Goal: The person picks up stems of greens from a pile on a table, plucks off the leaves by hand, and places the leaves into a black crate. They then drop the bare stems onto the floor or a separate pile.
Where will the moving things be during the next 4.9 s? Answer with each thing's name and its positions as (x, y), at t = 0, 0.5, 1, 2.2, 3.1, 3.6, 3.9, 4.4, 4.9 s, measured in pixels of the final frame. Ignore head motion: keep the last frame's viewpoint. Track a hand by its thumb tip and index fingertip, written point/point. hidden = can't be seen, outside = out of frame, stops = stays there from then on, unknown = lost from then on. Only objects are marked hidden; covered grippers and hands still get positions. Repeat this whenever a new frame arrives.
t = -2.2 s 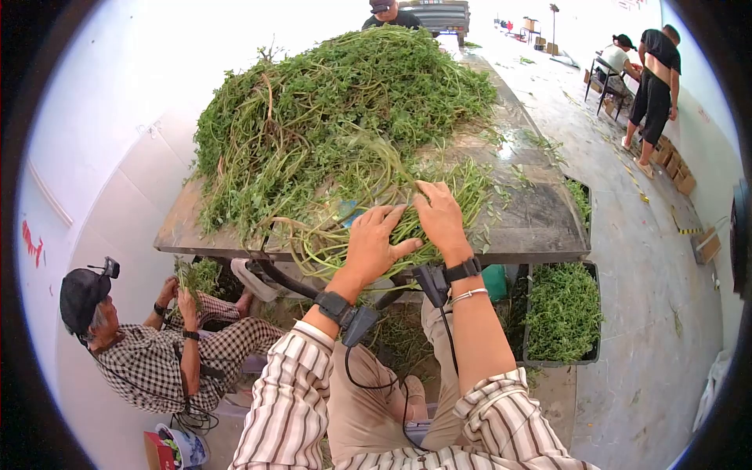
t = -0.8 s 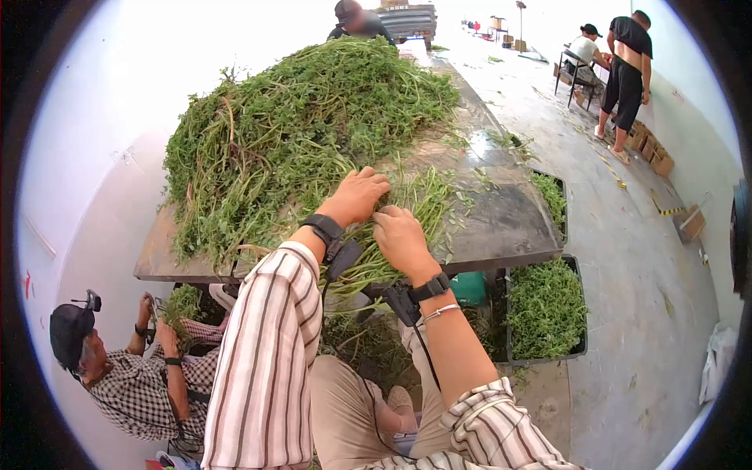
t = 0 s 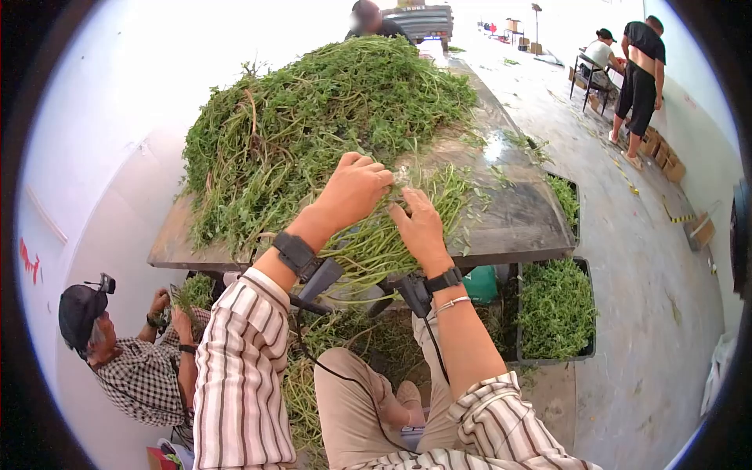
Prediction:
left hand: (383, 189)/(386, 183) (382, 200)/(382, 193) (380, 195)/(375, 194) (378, 233)/(374, 218) (371, 186)/(359, 183) (378, 185)/(378, 187) (383, 210)/(379, 203) (381, 212)/(380, 202) (383, 183)/(385, 163)
right hand: (391, 206)/(401, 191) (390, 206)/(396, 202) (391, 207)/(392, 205) (394, 204)/(390, 186) (391, 223)/(385, 212) (391, 219)/(388, 205) (398, 197)/(401, 185) (413, 186)/(400, 190) (407, 194)/(397, 202)

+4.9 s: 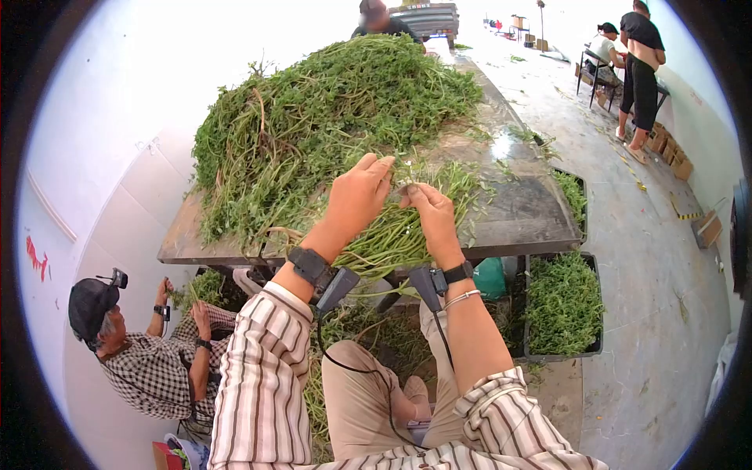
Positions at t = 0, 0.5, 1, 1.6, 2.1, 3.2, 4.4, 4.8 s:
left hand: (389, 177)/(390, 157) (318, 164)/(320, 159) (409, 192)/(412, 184) (383, 183)/(385, 173) (378, 180)/(376, 183) (372, 188)/(373, 176) (371, 175)/(366, 191) (378, 169)/(374, 190)
right hand: (412, 187)/(403, 196) (418, 182)/(406, 194) (414, 186)/(407, 197) (411, 192)/(406, 202) (401, 196)/(400, 203) (400, 203)/(398, 201) (392, 190)/(394, 180) (378, 195)/(366, 181)

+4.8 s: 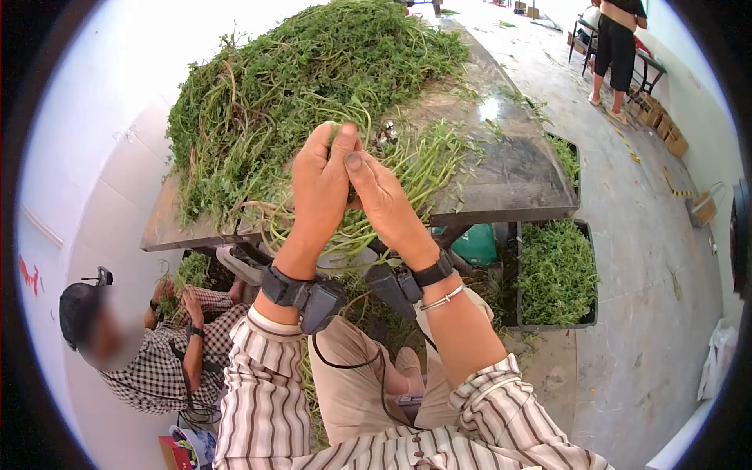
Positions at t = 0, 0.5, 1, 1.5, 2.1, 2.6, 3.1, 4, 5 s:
handful of plucked leaves: (349, 147) (367, 158) (592, 205) hidden hidden hidden hidden hidden hidden
left hand: (349, 128)/(347, 153) (355, 141)/(369, 142) (371, 204)/(346, 166) (391, 253)/(362, 186) (376, 251)/(370, 200) (317, 192)/(316, 180) (318, 195)/(318, 194) (321, 190)/(320, 186) (291, 184)/(293, 181)
right hand: (350, 157)/(338, 144) (357, 158)/(346, 148) (575, 207)/(574, 197) (553, 226)/(551, 204) (359, 175)/(361, 153) (375, 181)/(374, 167) (374, 185)/(374, 169) stops

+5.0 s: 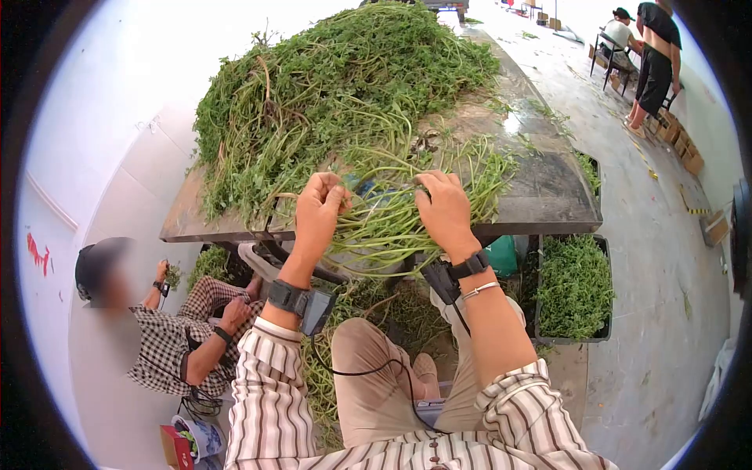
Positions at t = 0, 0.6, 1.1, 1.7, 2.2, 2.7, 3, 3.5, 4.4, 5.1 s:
bunch of long green stems: (388, 211) (388, 211) (388, 211) (401, 163) (384, 146) (382, 164) (380, 168) (386, 169) stops
pinch of plucked leaves: (345, 188) (392, 188) (489, 159) hidden hidden hidden hidden hidden hidden hidden
left hand: (338, 184)/(339, 181) (387, 183)/(388, 181) (411, 269)/(395, 201) (351, 199)/(346, 182) (334, 178)/(333, 164) (347, 197)/(342, 187) (350, 200)/(342, 183) stops
right hand: (421, 192)/(421, 179) (399, 199)/(400, 171) (488, 169)/(483, 158) (554, 241)/(557, 216) (386, 195)/(378, 188) (402, 170)/(402, 157) (386, 173)/(387, 168) (418, 164)/(417, 167) (421, 159)/(427, 145) (443, 151)/(440, 149)

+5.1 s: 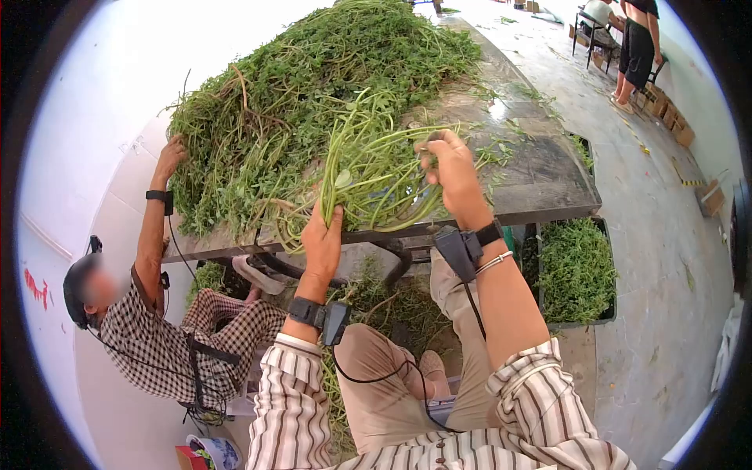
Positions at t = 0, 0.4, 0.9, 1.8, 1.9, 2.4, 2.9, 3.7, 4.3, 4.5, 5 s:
handful of plucked leaves: (432, 159) hidden hidden hidden hidden hidden hidden hidden (465, 145) (475, 144) (485, 153)
left hand: (338, 207)/(327, 189) (337, 206)/(327, 191) (339, 208)/(332, 201) stops
right hand: (429, 144)/(425, 142) (398, 172)/(401, 161) (429, 144)/(423, 146) (394, 155)/(393, 138) (393, 158)/(392, 142) (401, 147)/(398, 144) (408, 137)/(406, 133) (416, 144)/(415, 139) (467, 130)/(464, 136) (483, 129)/(479, 131) (493, 135)/(484, 138)

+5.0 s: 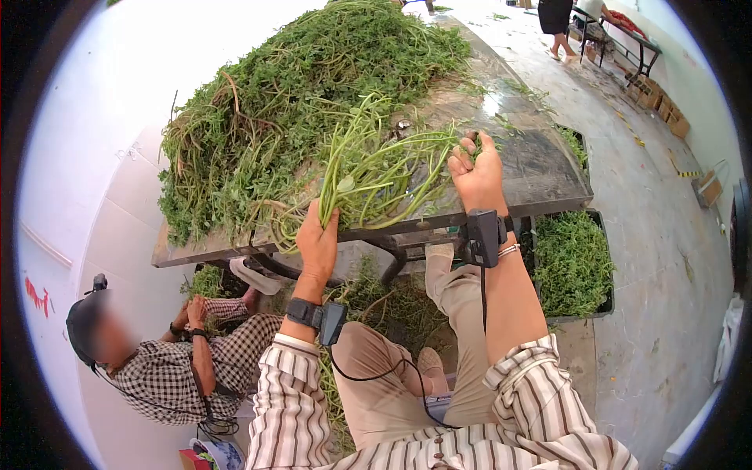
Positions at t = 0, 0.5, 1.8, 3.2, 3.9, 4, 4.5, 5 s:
bunch of long green stems: (371, 164) (325, 155) (326, 181) (338, 192) (332, 169) (333, 168) (330, 170) (258, 154)
left hand: (334, 208)/(328, 199) (278, 201)/(272, 188) (278, 222)/(270, 207) (293, 227)/(286, 208) (274, 207)/(273, 198) (275, 207)/(274, 197) (275, 211)/(272, 200) (199, 201)/(203, 196)
right hand: (481, 132)/(472, 135) (480, 140)/(471, 144) (406, 163)/(403, 155) (385, 173)/(387, 166) (473, 135)/(466, 140) (452, 144)/(448, 152) (443, 159)/(440, 159) (464, 145)/(466, 147)

